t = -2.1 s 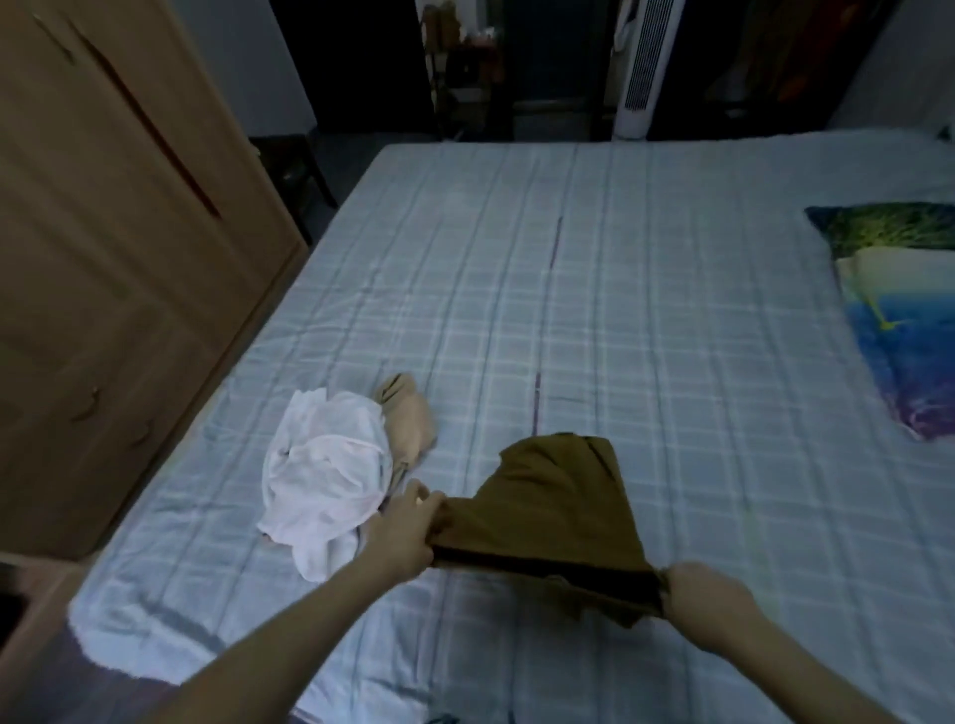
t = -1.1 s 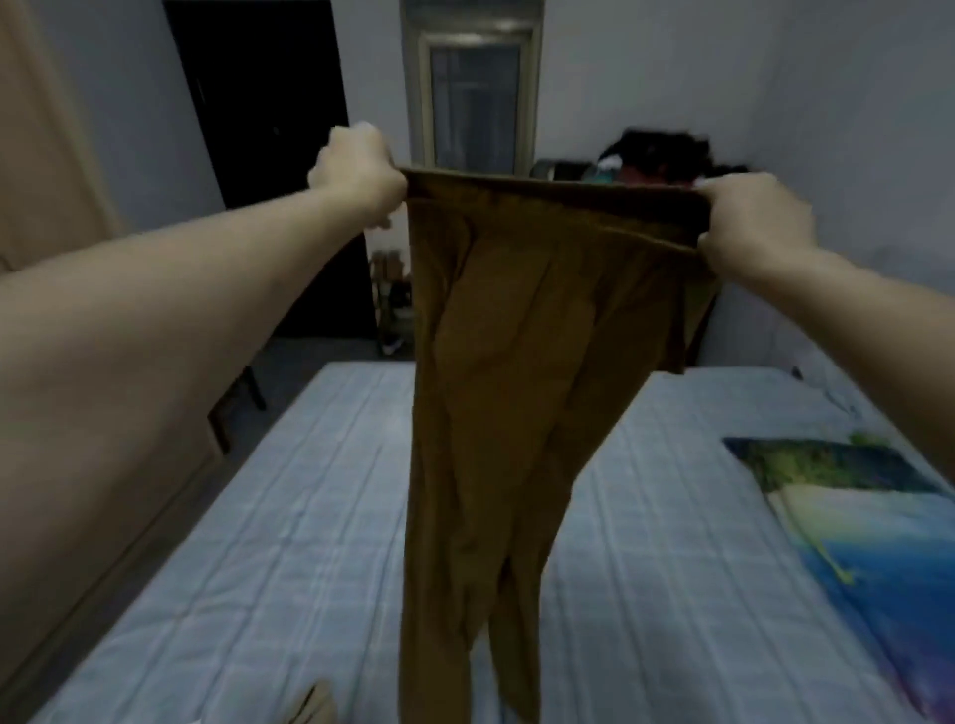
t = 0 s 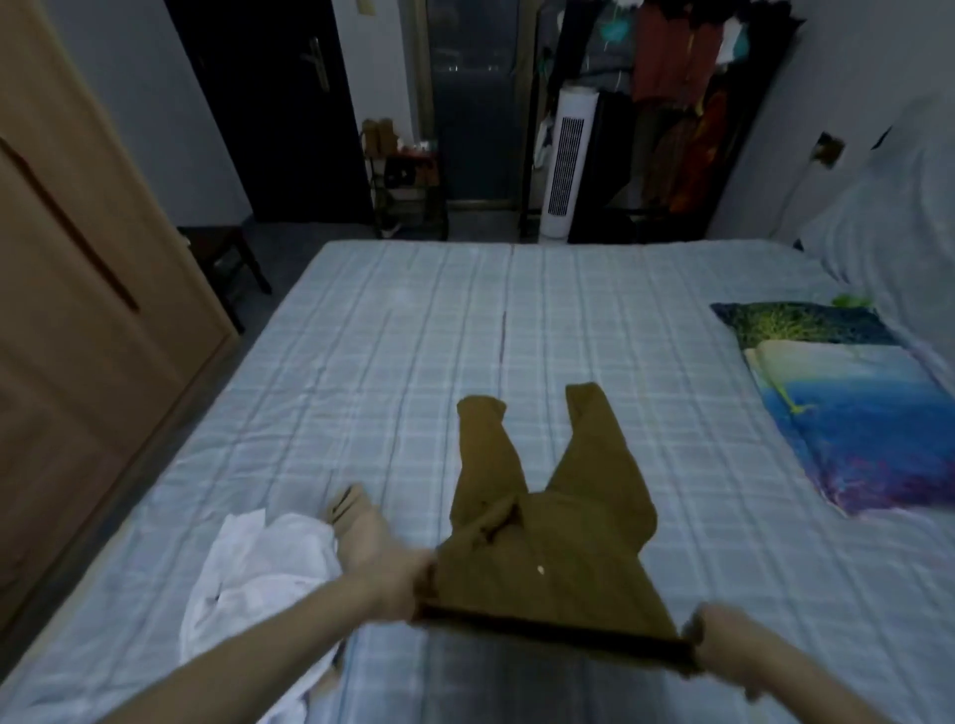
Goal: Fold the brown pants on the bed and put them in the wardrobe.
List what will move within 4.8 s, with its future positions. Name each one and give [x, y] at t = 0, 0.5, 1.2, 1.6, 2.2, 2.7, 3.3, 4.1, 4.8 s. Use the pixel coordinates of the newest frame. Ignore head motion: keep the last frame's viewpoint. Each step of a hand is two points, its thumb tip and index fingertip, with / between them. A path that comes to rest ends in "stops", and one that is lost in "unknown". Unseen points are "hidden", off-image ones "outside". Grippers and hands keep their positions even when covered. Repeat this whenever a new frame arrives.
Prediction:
brown pants: [549, 545] [545, 446] [581, 310] [529, 582] [523, 718] [528, 715] [587, 696] [576, 609] [559, 544]
left hand: [414, 606]/[431, 588] [454, 362]/[465, 362] [444, 339]/[461, 318] outside/[435, 697] outside outside outside/[601, 686] [453, 564]/[451, 559] [453, 476]/[437, 450]
right hand: [703, 628]/[713, 633] [646, 387]/[639, 383] [746, 348]/[727, 309] [662, 716]/[652, 682] outside outside outside [549, 644]/[541, 622] [493, 484]/[489, 483]

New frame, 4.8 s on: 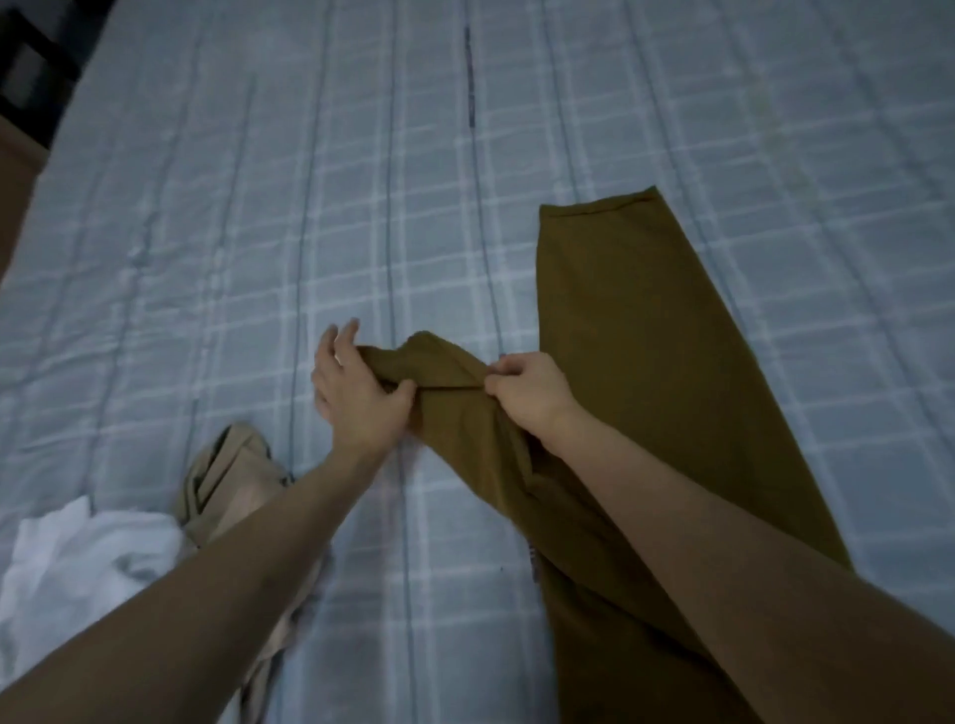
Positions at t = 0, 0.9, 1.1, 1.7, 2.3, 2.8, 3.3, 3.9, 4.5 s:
brown pants: [642, 478] [658, 443] [672, 463] [718, 594] outside outside outside outside [668, 480]
left hand: [409, 379]/[368, 332] [574, 223]/[555, 188] [619, 290]/[635, 234] outside outside outside outside outside [581, 309]/[575, 298]
right hand: [490, 381]/[482, 379] [691, 202]/[710, 184] [649, 272]/[647, 253] [796, 632]/[820, 563] outside outside outside outside [691, 299]/[676, 274]

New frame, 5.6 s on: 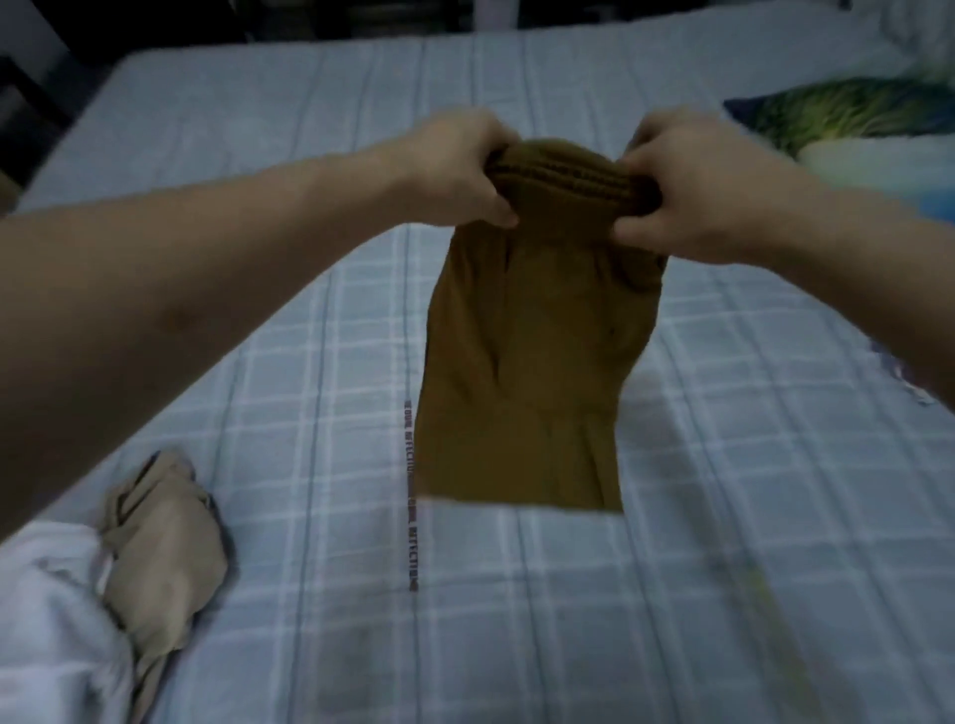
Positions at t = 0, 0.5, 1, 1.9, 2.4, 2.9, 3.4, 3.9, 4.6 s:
brown pants: [533, 336] [508, 522] outside [486, 714] outside hidden hidden hidden hidden
left hand: [522, 212]/[528, 183] [459, 675]/[466, 634] outside [433, 641]/[439, 568] outside/[399, 701] unknown
right hand: [613, 219]/[622, 202] [603, 719]/[595, 687] outside [507, 620]/[507, 598] outside/[487, 702] unknown

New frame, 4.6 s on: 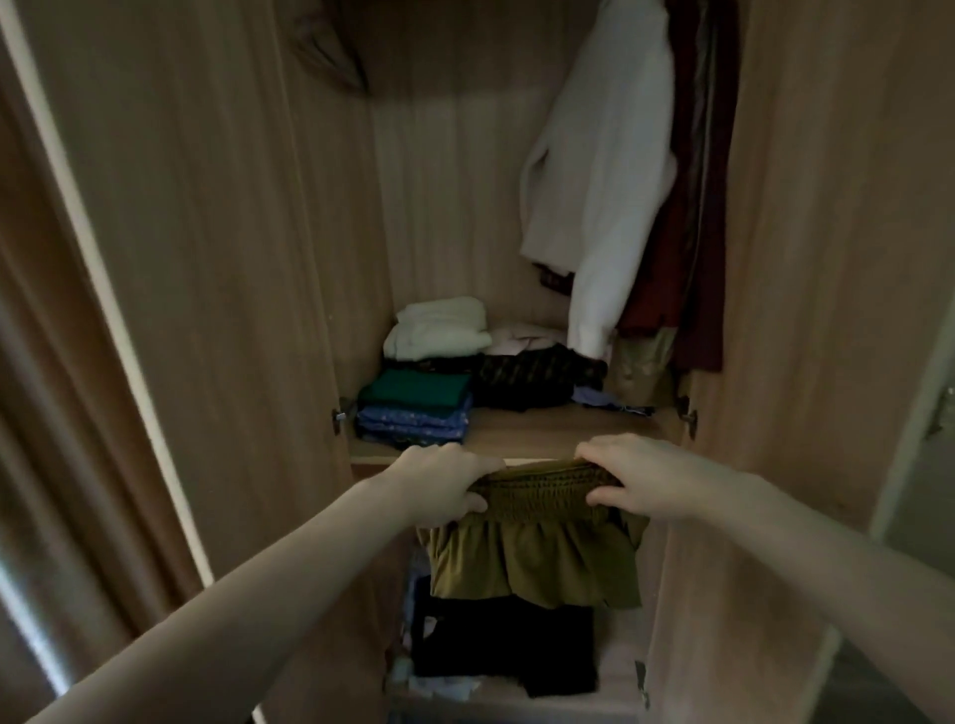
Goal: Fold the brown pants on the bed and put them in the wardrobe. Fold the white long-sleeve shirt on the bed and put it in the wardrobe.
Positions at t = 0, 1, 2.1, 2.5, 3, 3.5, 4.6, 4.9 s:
brown pants: [537, 537] [523, 340] [524, 438] [522, 434] [521, 432] [521, 432] hidden hidden
left hand: [490, 500]/[510, 470] [486, 353]/[499, 336] [518, 425]/[513, 416] [516, 429]/[510, 420] [517, 424]/[514, 416] [569, 481]/[579, 453] unknown
right hand: [582, 498]/[575, 475] [548, 345]/[547, 333] [525, 421]/[533, 409] [524, 422]/[530, 416] [528, 420]/[535, 412] [574, 476]/[599, 465] unknown

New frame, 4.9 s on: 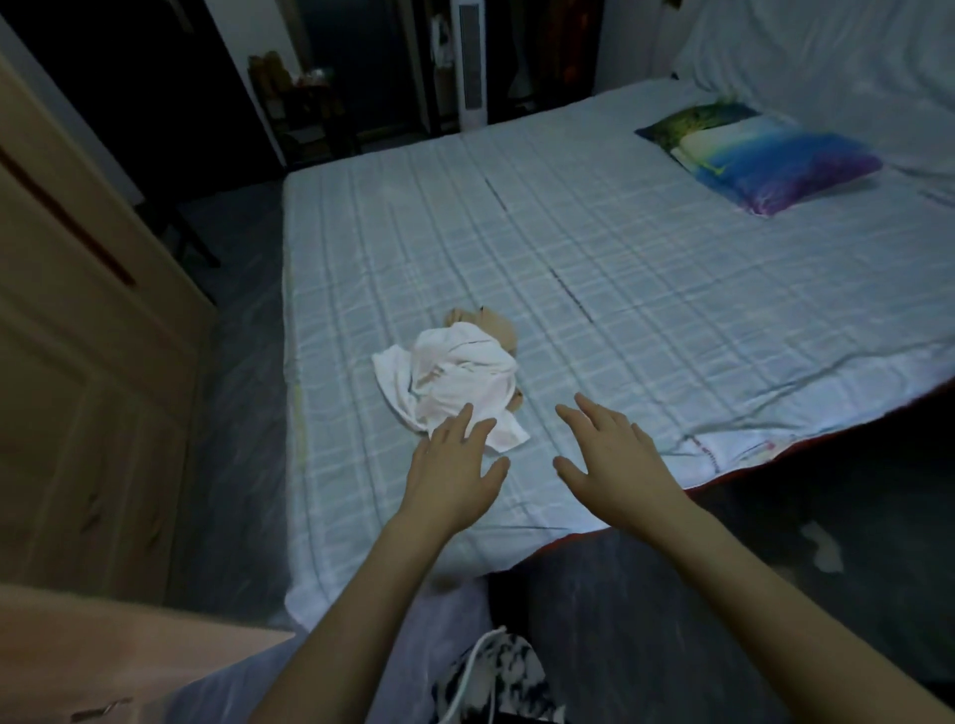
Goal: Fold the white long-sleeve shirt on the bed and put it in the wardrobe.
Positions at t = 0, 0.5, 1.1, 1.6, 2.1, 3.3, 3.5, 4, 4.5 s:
white long-sleeve shirt: [452, 381] [452, 381] [452, 378] [458, 346] [608, 271] [681, 259] [661, 275] [647, 296] [573, 40]
left hand: [504, 456]/[490, 414] [495, 358]/[478, 342] [471, 408]/[451, 388] [493, 282]/[504, 293] [610, 236]/[598, 200] [607, 241]/[594, 250] [557, 239]/[561, 245] [552, 271]/[545, 271] outside
right hand: [554, 456]/[560, 401] [532, 331]/[526, 295] [514, 334]/[502, 312] [512, 348]/[501, 321] [632, 135]/[641, 165] [741, 143]/[744, 146] [737, 169]/[736, 177] [721, 210]/[721, 223] outside

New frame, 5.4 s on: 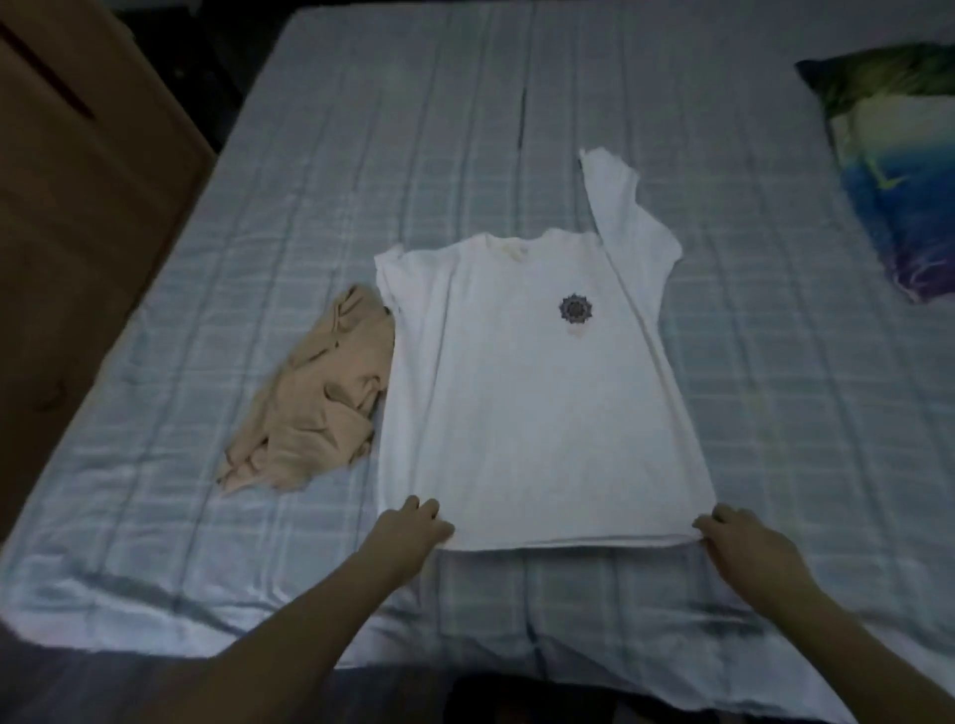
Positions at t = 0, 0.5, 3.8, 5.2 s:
white long-sleeve shirt: [537, 391] [540, 464] [622, 347] [523, 359]
left hand: [414, 534]/[448, 518] outside/[432, 642] [705, 319]/[692, 306] [403, 290]/[401, 293]
right hand: [712, 545]/[699, 534] [728, 626]/[740, 631] [930, 248]/[936, 236] [442, 351]/[454, 357]

